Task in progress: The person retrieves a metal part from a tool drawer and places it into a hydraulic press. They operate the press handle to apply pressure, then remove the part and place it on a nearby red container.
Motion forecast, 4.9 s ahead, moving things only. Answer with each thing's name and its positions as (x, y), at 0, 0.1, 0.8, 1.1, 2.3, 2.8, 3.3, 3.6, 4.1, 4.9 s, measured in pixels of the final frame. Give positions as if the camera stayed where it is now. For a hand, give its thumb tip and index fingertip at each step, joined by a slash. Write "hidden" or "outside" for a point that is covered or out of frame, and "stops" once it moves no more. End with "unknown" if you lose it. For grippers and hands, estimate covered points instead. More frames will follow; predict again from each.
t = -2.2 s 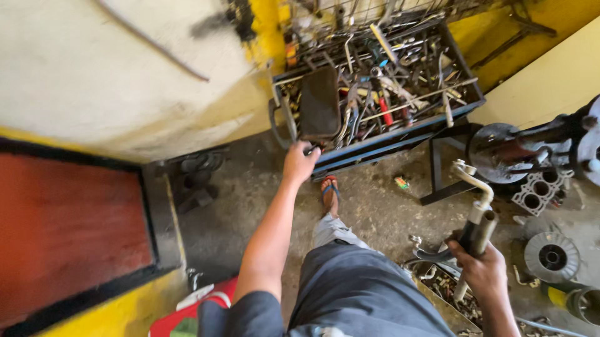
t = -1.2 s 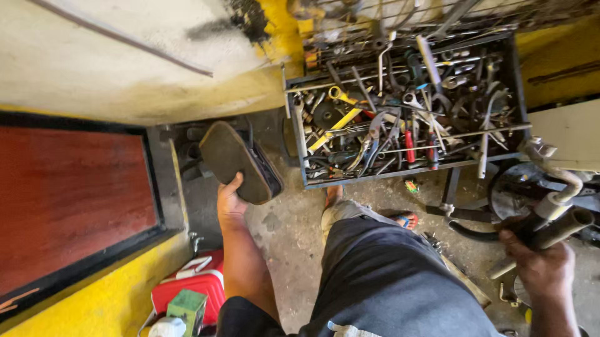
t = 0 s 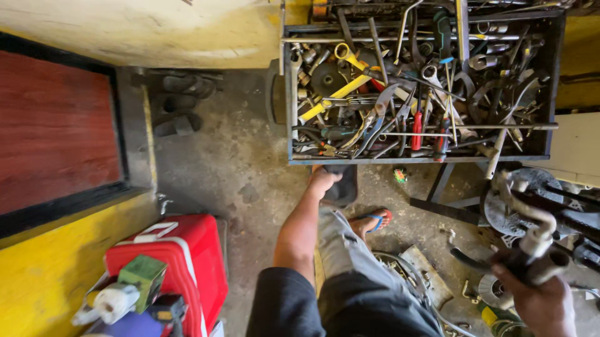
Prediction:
black rubber hose with bent metal fitting: (532, 245) (537, 254) (530, 257) (511, 241) (565, 269) (532, 277) outside outside outside outside
straight steel pipe handle: (536, 277) (542, 283) (531, 288) (517, 267) (527, 301) (505, 307) outside outside outside outside
small dark metal die block: (336, 134) (336, 134) (336, 134) (336, 134) (346, 120) (343, 111) (404, 191) outside outside outside
left hand: (348, 171)/(341, 164) (348, 161)/(339, 156) (339, 139)/(333, 137) (359, 185)/(353, 180) (355, 122)/(334, 121) (355, 118)/(332, 109) (382, 194)/(406, 183) outside outside outside
right hand: (499, 274)/(501, 264) (502, 281)/(503, 270) (492, 281)/(490, 271) (479, 268)/(480, 257) (488, 276)/(495, 267) (471, 284)/(477, 276) outside outside outside outside

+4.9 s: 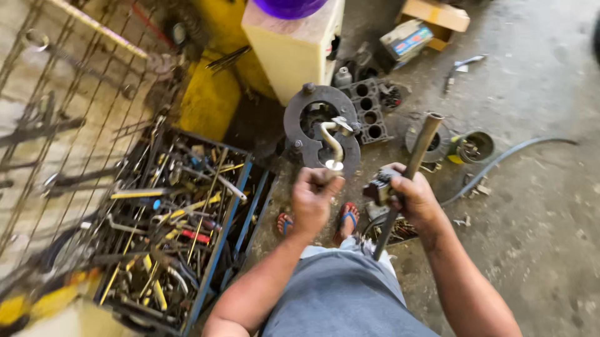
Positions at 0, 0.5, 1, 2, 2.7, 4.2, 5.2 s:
black rubber hose with bent metal fitting: (333, 168) (272, 197) (242, 203) (319, 123) (314, 134) (373, 134) (337, 111)
straight steel pipe handle: (407, 183) (373, 185) (327, 179) (324, 171) (336, 168) (379, 178) (350, 186)
small dark metal die block: (380, 186) (358, 173) hidden hidden hidden (369, 168) hidden
left hand: (341, 183)/(328, 178) (262, 195)/(269, 187) (233, 199)/(245, 197) (324, 111)/(319, 130) (318, 118)/(314, 141) (382, 147)/(383, 132) (348, 118)/(340, 110)
right hand: (394, 181)/(382, 176) (362, 158)/(361, 170) (336, 156)/(322, 153) (334, 149)/(327, 144) (334, 150)/(327, 145) (380, 158)/(370, 159) (351, 165)/(345, 166)

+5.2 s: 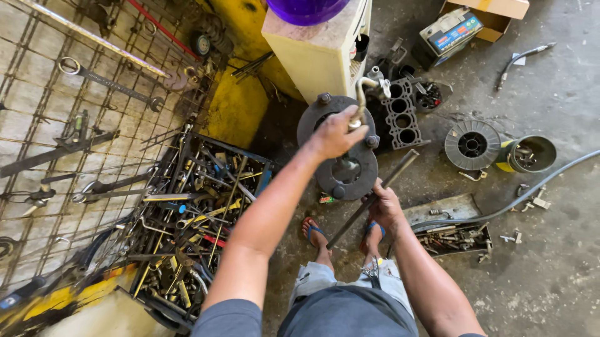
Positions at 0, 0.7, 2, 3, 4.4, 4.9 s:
black rubber hose with bent metal fitting: (355, 122) (332, 130) (336, 128) (337, 129) (342, 133) (335, 135)
straight steel pipe handle: (372, 198) (350, 189) (349, 181) (338, 179) (336, 185) (336, 185)
left hand: (367, 130)/(359, 121) (335, 137)/(334, 121) (339, 137)/(336, 119) (340, 138)/(338, 119) (341, 141)/(338, 132) (335, 155)/(326, 123)
right hand: (374, 177)/(368, 176) (353, 171)/(348, 160) (352, 162)/(348, 157) (345, 150)/(348, 147) (344, 152)/(343, 156) (339, 148)/(335, 149)

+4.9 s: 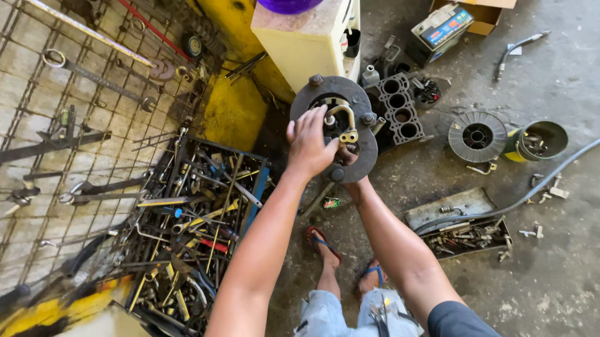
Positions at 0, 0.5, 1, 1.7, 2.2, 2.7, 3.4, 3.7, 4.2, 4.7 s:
black rubber hose with bent metal fitting: (331, 120) (332, 119) (339, 115) (350, 182) hidden hidden (345, 167) stops
straight steel pipe handle: (337, 178) (343, 185) (372, 263) (347, 229) (364, 291) (333, 265) (338, 204) (340, 204) (330, 207) (332, 208)
left hand: (333, 142)/(320, 107) (343, 147)/(296, 128) (346, 142)/(306, 127) (330, 131)/(305, 119) unknown
right hand: (337, 139)/(333, 141) (344, 143)/(345, 142) (357, 245)/(362, 242) (349, 214)/(344, 214) (364, 268)/(355, 255) (332, 263)/(336, 253) (335, 207)/(347, 193) (336, 206)/(348, 193) (331, 206)/(340, 195) (330, 206)/(337, 196)

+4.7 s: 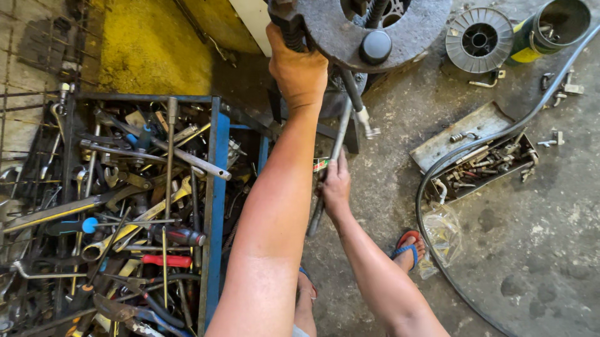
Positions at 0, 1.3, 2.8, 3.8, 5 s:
black rubber hose with bent metal fitting: (351, 89) (341, 13) outside outside outside
straight steel pipe handle: (332, 164) (378, 147) (376, 149) (386, 143) (399, 99)
right hand: (328, 161)/(333, 147) (374, 152)/(372, 155) (356, 124)/(361, 127) (360, 138)/(363, 140) (351, 108)/(356, 113)

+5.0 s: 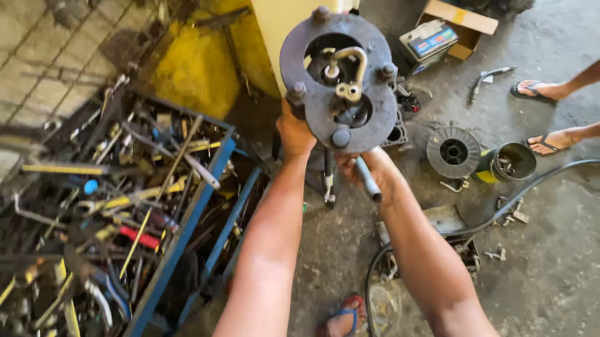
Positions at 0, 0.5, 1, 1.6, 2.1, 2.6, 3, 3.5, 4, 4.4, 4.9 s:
black rubber hose with bent metal fitting: (332, 72) (333, 80) (343, 91) (347, 95) (348, 97) (352, 100) (352, 102) (348, 102) (351, 107) (347, 104) (343, 97)
straight steel pipe handle: (366, 175) (360, 199) (326, 202) (326, 202) (326, 202) (326, 202) (326, 202) (326, 202) (326, 202) (334, 218) (339, 223)
left hand: (322, 106)/(298, 89) (320, 112)/(300, 101) (331, 125)/(311, 109) (310, 101)/(321, 94) (332, 103)/(345, 104) (336, 106)/(346, 105) (334, 109)/(345, 104) (333, 112)/(342, 106) (335, 105)/(345, 100) (331, 103)/(341, 98) (330, 98)/(340, 94)
right hand: (333, 169)/(336, 174) (333, 184)/(333, 185) (378, 161)/(394, 156) (343, 92)/(350, 84) (341, 94)/(348, 84) (342, 91)/(345, 83) (340, 94)/(346, 88) (338, 94)/(346, 90) (383, 86)/(396, 67) (328, 201)/(329, 206) (339, 204)/(337, 212)

